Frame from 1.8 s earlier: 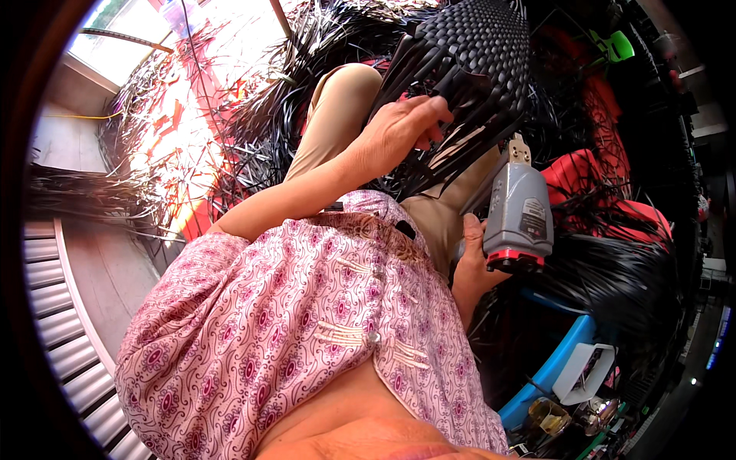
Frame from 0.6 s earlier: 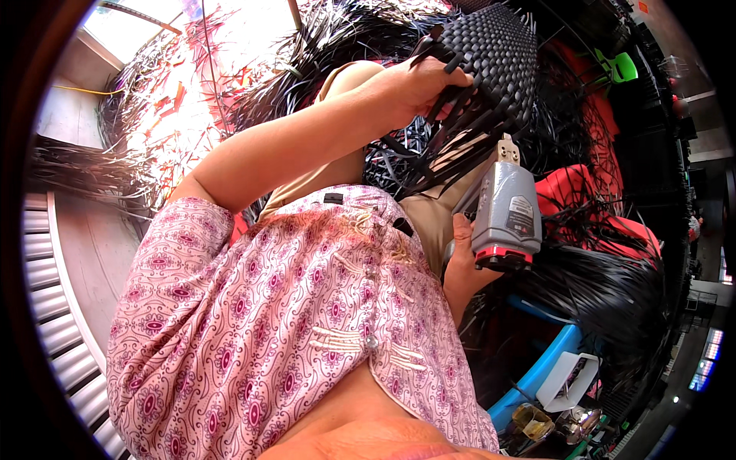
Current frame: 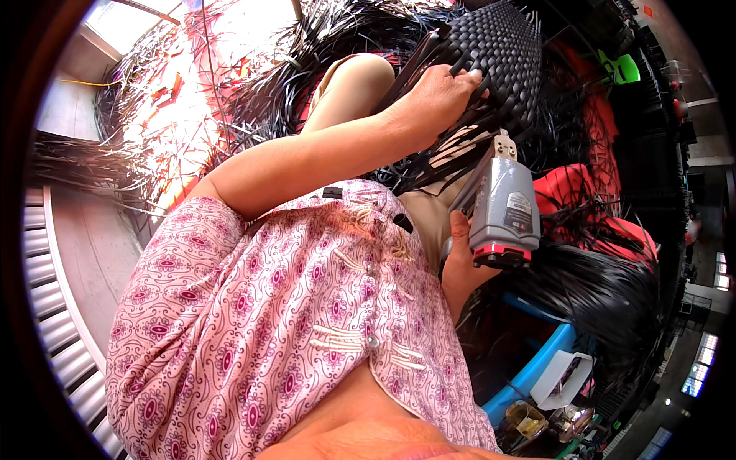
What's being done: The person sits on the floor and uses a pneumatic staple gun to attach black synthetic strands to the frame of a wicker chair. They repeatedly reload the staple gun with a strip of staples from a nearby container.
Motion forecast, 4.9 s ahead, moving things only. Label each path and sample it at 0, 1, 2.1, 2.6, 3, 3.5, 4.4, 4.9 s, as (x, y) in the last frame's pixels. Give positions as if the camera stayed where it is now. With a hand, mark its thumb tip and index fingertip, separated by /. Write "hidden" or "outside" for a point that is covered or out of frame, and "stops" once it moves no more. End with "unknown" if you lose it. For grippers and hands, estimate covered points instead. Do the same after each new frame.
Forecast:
gray and red pneumatic staple gun: (503, 204) (497, 204) (493, 176) (504, 197) (474, 166) (499, 194) (489, 172) (480, 162)
black synthetic wicker strand ends: (471, 94) (466, 103) (441, 96) (446, 98) (453, 116) (443, 96) (450, 105) (446, 100)
left hand: (480, 77)/(483, 100) (459, 99)/(468, 95) (445, 119)/(462, 89) (446, 102)/(464, 86) (431, 123)/(462, 110) (443, 108)/(460, 85) (449, 110)/(462, 96) (448, 114)/(463, 96)
right hand: (457, 213)/(495, 199) (454, 215)/(473, 208) (443, 206)/(479, 194) (435, 202)/(473, 187) (424, 183)/(465, 172) (445, 208)/(470, 206) (428, 185)/(455, 174) (423, 172)/(454, 161)

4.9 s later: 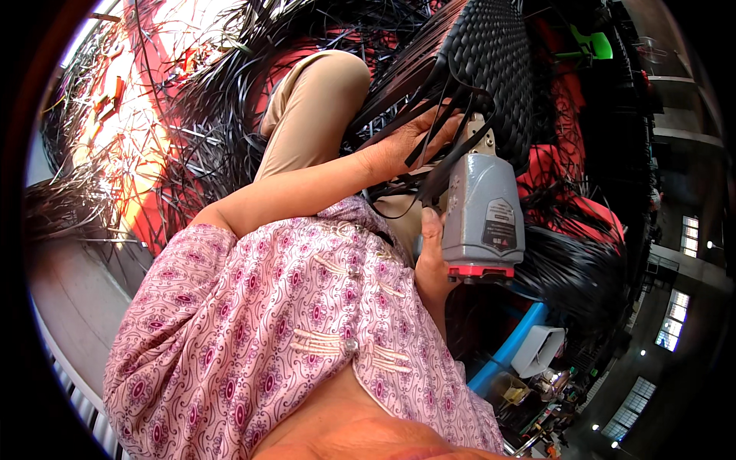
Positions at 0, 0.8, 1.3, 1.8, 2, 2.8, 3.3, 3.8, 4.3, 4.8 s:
gray and red pneumatic staple gun: (481, 204) (476, 205) (499, 227) (504, 238) (505, 238) (498, 234) (480, 204) (472, 187) (468, 182) (466, 180)
black synthetic wicker strand ends: (442, 120) (445, 120) (448, 146) (466, 183) (483, 176) (474, 154) (447, 129) (450, 119) (448, 115) (443, 110)
left hand: (443, 135)/(462, 117) (446, 137)/(467, 121) (436, 161)/(437, 142) (418, 111)/(443, 116) (461, 101)/(472, 112) (487, 94)/(479, 107) (451, 103)/(454, 102) (450, 103)/(453, 104) (446, 103)/(448, 103) (442, 103)/(447, 103)
right hand: (422, 213)/(453, 199) (424, 214)/(449, 197) (446, 236)/(474, 222) (451, 248)/(482, 235) (452, 250)/(483, 237) (450, 245)/(484, 229) (419, 226)/(452, 203) (411, 206)/(458, 186) stops

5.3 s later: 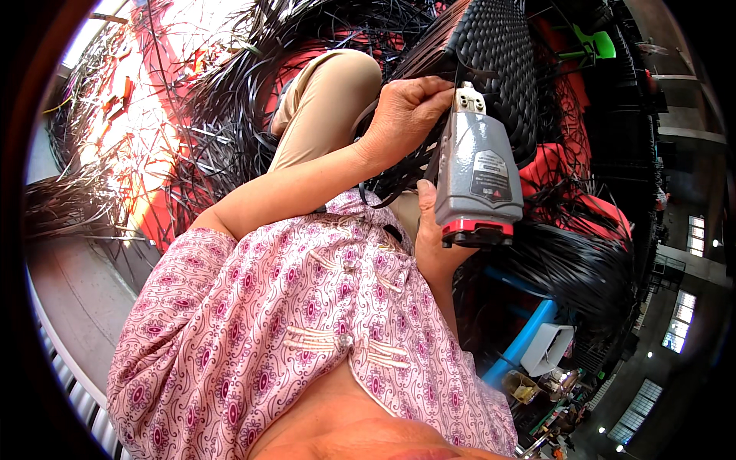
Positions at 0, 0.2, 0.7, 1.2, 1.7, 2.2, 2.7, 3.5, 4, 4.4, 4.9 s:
gray and red pneumatic staple gun: (475, 168) (478, 168) (475, 170) (473, 169) (470, 169) (499, 196) (503, 203) (505, 204) (498, 199) (500, 200) (480, 164)
black synthetic wicker strand ends: (452, 93) (452, 92) (449, 90) (450, 91) (449, 91) (450, 106) (450, 106) (426, 90) (441, 104) (433, 107) (441, 98)
left hand: (453, 97)/(454, 95) (452, 98)/(455, 96) (452, 97)/(456, 96) (453, 97)/(456, 95) (451, 96)/(455, 95) (442, 119)/(445, 117) (455, 32)/(434, 71) (436, 67)/(426, 67) (447, 86)/(434, 70) (441, 90)/(433, 85) (444, 90)/(433, 90)
right hand: (419, 190)/(460, 170) (419, 192)/(460, 168) (418, 190)/(459, 164) (418, 189)/(448, 164) (415, 190)/(448, 170) (440, 211)/(491, 198) (446, 218)/(496, 206) (450, 220)/(479, 215) (447, 217)/(476, 215) (440, 217)/(469, 210) (425, 186)/(449, 178)

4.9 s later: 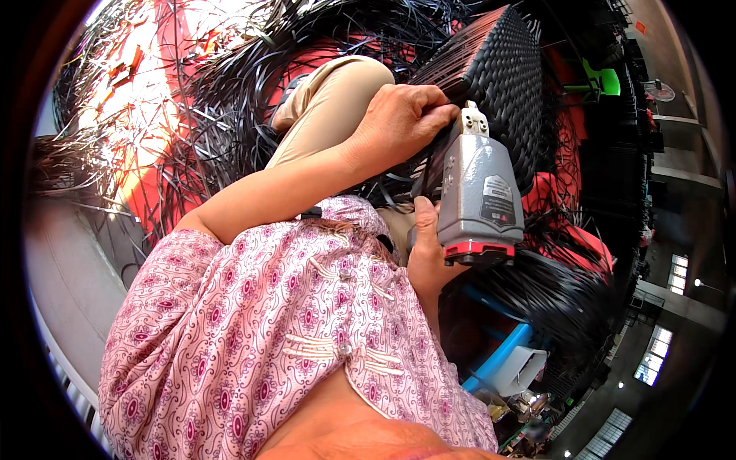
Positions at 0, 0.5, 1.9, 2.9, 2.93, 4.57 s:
gray and red pneumatic staple gun: (477, 186) (479, 180) (511, 210) (575, 283) (578, 276) (556, 230)
black synthetic wicker strand ends: (450, 117) (451, 113) (448, 119) (454, 141) stops
left hand: (454, 111)/(442, 108) (457, 106)/(445, 106) (455, 106)/(446, 106) (536, 269)/(527, 271) (534, 271)/(526, 270) (527, 254)/(521, 250)
right hand: (421, 200)/(446, 196) (419, 187)/(439, 190) (461, 218)/(485, 212) (551, 311)/(554, 290) (554, 308)/(559, 285) (553, 221)/(567, 212)

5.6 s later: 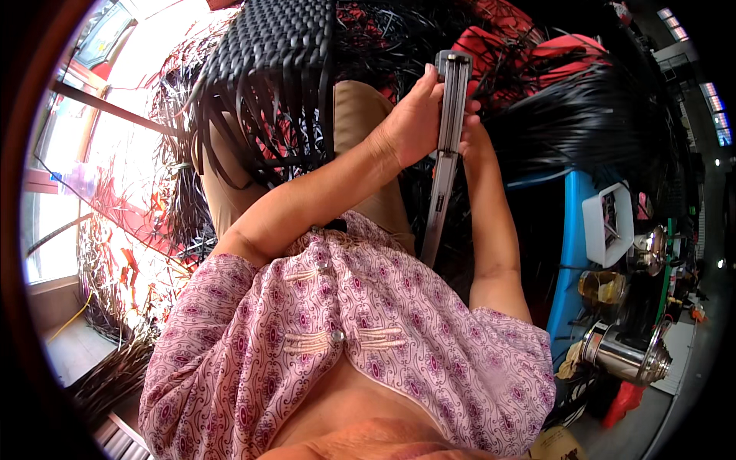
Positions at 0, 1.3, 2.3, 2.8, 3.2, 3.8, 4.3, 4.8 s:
gray and red pneumatic staple gun: (450, 121) (415, 151) (413, 152) (413, 150) (414, 151) (416, 144) stops
strip of staples: hidden hidden hidden hidden hidden (628, 168) (446, 108) (430, 120)
left hand: (424, 62)/(472, 90) (406, 104)/(425, 120) (404, 103)/(423, 121) (408, 103)/(424, 122) (407, 103)/(423, 122) (408, 102)/(429, 121) (414, 99)/(439, 111) (414, 98)/(436, 106)
right hand: (455, 108)/(440, 97) (611, 195)/(611, 197) (601, 195)/(604, 199) (600, 196)/(601, 198) (600, 192)/(602, 194) (636, 174)/(636, 169) (451, 106)/(450, 98) (430, 116)/(429, 105)

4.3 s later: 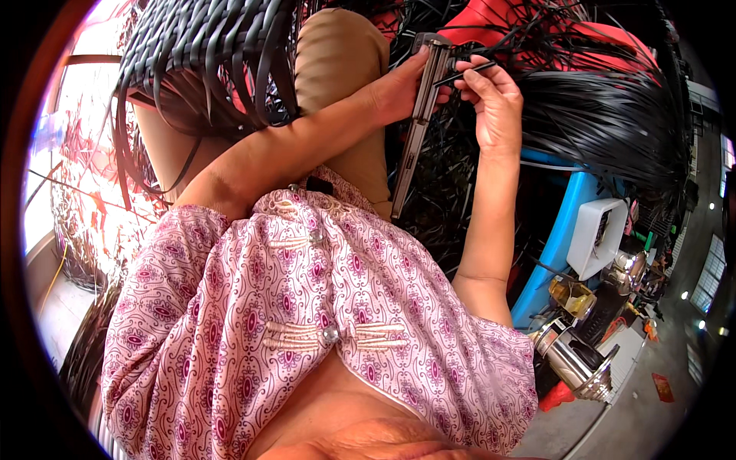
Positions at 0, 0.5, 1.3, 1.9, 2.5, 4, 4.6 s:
strip of staples: (466, 71) (439, 77) hidden hidden hidden hidden hidden
left hand: (423, 47)/(454, 67) (425, 46)/(451, 60) (413, 47)/(443, 74) (411, 43)/(433, 70) unknown
right hand: (473, 71)/(474, 60) (440, 72)/(442, 57) (489, 109)/(509, 96) (619, 235)/(622, 234) (596, 208)/(597, 214) (594, 208)/(596, 205) (594, 214)/(598, 216)

